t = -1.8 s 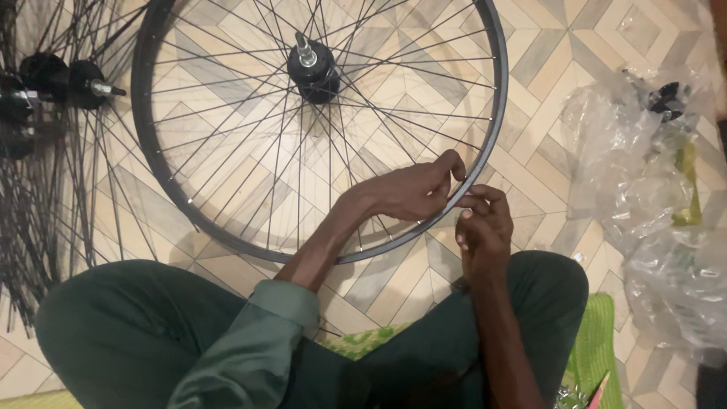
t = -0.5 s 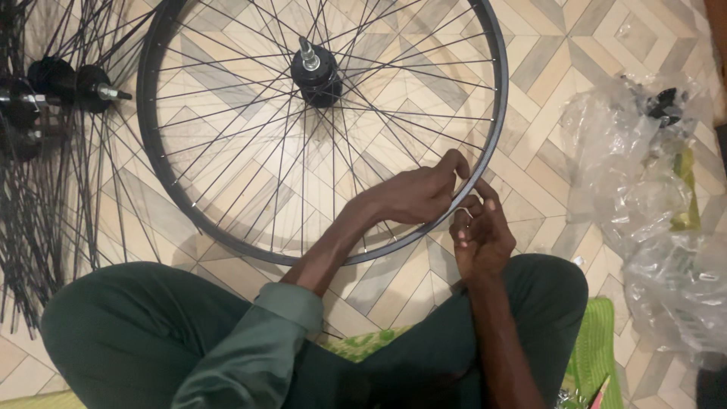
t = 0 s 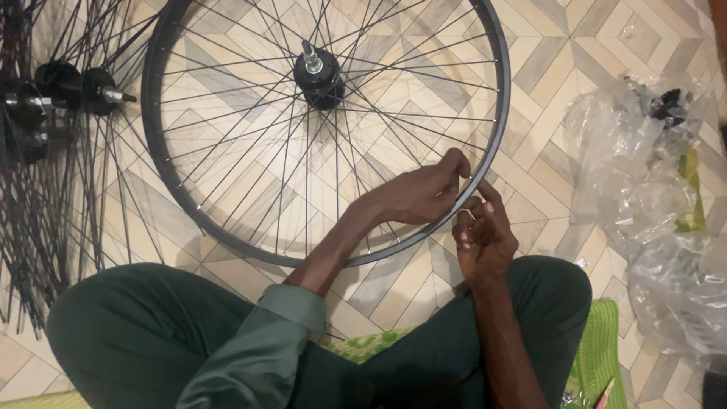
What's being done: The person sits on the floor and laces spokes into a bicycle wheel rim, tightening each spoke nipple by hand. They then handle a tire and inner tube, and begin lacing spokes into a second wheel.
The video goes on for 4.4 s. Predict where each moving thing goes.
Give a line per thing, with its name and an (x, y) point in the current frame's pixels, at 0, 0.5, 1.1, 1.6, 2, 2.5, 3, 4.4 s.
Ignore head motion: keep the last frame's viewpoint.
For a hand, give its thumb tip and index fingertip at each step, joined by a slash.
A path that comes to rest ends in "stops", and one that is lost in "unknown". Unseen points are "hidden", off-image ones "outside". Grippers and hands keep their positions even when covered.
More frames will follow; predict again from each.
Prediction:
laced black bicycle wheel: (321, 82) (321, 80) (320, 84) (320, 88) (321, 86) (321, 85) (339, 91) outside
left hand: (459, 188)/(464, 173) (456, 187)/(459, 170) (449, 194)/(466, 164) (452, 202)/(472, 175) (442, 205)/(468, 168) (440, 201)/(458, 164) (453, 216)/(476, 175) (423, 171)/(442, 165)
right hand: (491, 205)/(476, 181) (490, 204)/(476, 181) (556, 274)/(555, 263) (596, 379)/(596, 380) (558, 295)/(563, 287) (470, 158)/(443, 155) (485, 177)/(460, 170) (629, 80)/(616, 78)

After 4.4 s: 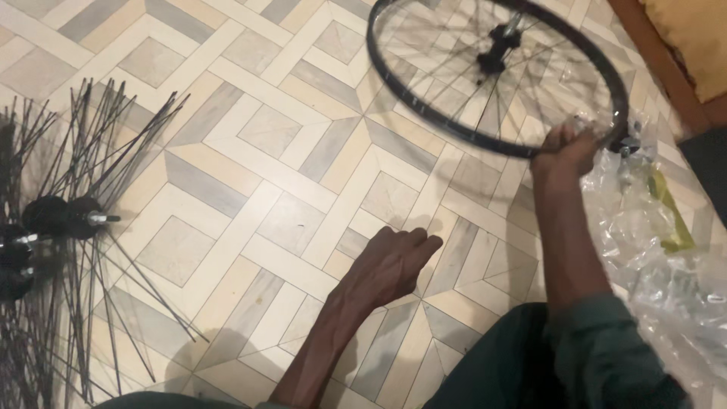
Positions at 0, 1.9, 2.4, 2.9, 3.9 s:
laced black bicycle wheel: (498, 57) (563, 122) stops
right hand: (599, 122)/(585, 121) outside unknown

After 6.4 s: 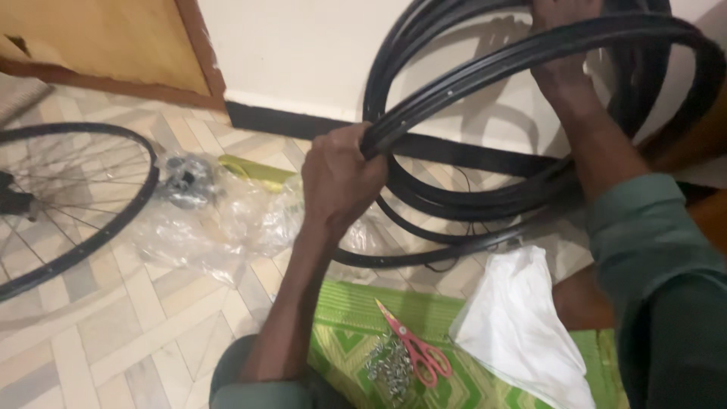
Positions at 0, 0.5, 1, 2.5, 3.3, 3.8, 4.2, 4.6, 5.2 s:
laced black bicycle wheel: (17, 204) (17, 204) (17, 204) (17, 204) (17, 204) (17, 204) (17, 204) (17, 204) outside
bare black wheel rim: (523, 142) (493, 168) (425, 202) hidden outside outside outside outside outside
bare black wheel rim: hidden hidden (494, 167) (437, 194) (437, 194) (437, 194) (437, 194) hidden hidden
left hand: (379, 140)/(378, 145) (353, 170)/(351, 185) (259, 222)/(266, 256) unknown

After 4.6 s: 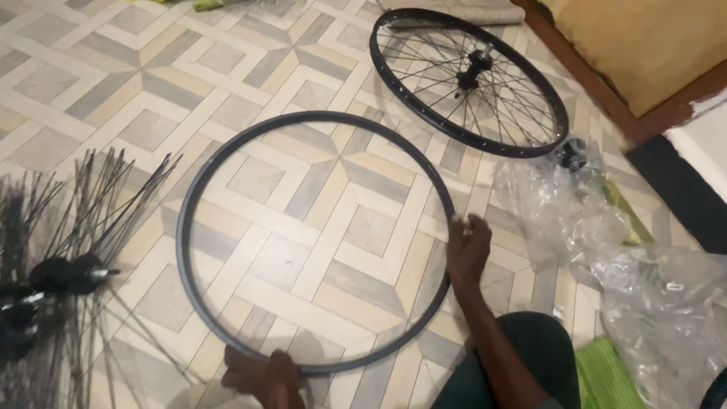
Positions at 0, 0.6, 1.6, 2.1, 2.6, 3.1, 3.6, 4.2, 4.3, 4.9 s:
laced black bicycle wheel: (470, 77) (476, 63) hidden hidden hidden hidden (495, 68) stops
bare black wheel rim: (317, 242) (307, 247) (336, 220) (336, 230) (335, 231) (335, 232) (339, 237) (333, 251) stops
black hub with loose spokes: (11, 302) (11, 302) (11, 302) (11, 302) outside outside outside (235, 231) (271, 248) (335, 203)
left hand: (272, 359)/(223, 352) (282, 337)/(237, 337) (157, 267)/(112, 253) (27, 279)/outside (50, 292)/outside (10, 296)/outside outside (191, 287)/(188, 217) (213, 296)/(201, 241) (314, 230)/(274, 211)
right hand: (452, 219)/(466, 215) (510, 111)/(511, 110) (348, 352)/(348, 344) (349, 339)/(348, 331) (348, 332)/(347, 327) (344, 334)/(347, 330) (349, 332)/(349, 326) (300, 335)/(296, 242) (315, 322)/(298, 231) (359, 311)/(303, 263)

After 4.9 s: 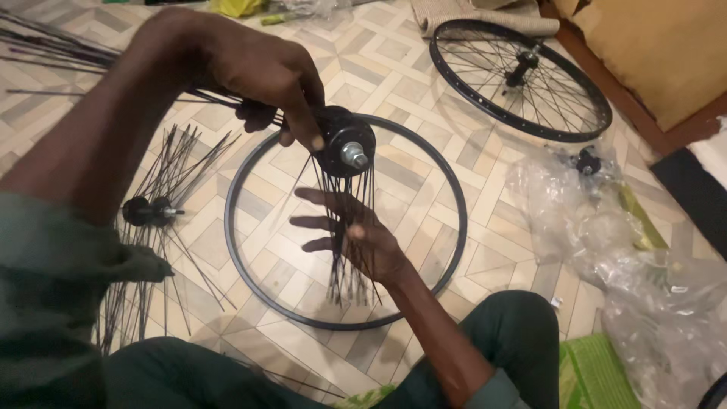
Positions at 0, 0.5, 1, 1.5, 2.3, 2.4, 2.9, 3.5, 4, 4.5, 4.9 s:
black hub with loose spokes: (342, 141) (331, 163) (348, 174) (355, 183) (351, 179) stops
left hand: (321, 149)/(295, 140) (313, 165)/(292, 174) (309, 191)/(330, 179) (327, 201)/(336, 186) (370, 215)/(373, 223) (372, 216)/(377, 221) (372, 221)/(372, 227) (332, 209)/(326, 199) (342, 202)/(358, 211) (367, 204)/(373, 206) (374, 197)/(377, 199)
right hand: (353, 231)/(316, 196) (381, 285)/(373, 293) (395, 276)/(393, 278) (388, 273)/(387, 276) (393, 250)/(374, 252) (391, 248)/(375, 246) (384, 254)/(376, 246) (382, 255)/(376, 248) (374, 260)/(370, 255) (416, 245)/(419, 238) (399, 243)/(392, 239)

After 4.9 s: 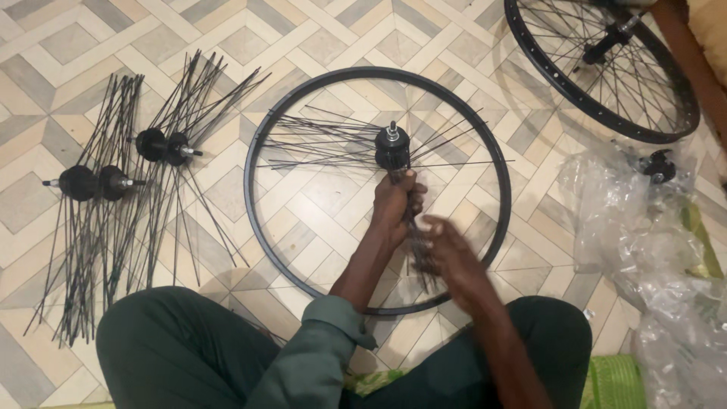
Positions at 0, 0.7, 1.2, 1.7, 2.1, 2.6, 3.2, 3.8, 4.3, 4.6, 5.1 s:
left hand: (413, 172)/(414, 174) (338, 171)/(360, 163) (411, 179)/(414, 181) (390, 174)/(386, 170) (391, 173)/(389, 174) (393, 164)/(393, 173) (398, 172)/(381, 145) (406, 185)/(389, 176) (408, 183)/(405, 205) (419, 181)/(434, 190) (440, 195)/(417, 201)
right hand: (434, 230)/(425, 222) (415, 250)/(425, 218) (555, 204)/(498, 182) (411, 240)/(414, 221) (416, 235)/(421, 214) (420, 232)/(422, 210) (410, 241)/(415, 214) (424, 232)/(419, 214) (463, 210)/(460, 194) (438, 226)/(440, 208) (511, 262)/(516, 247)

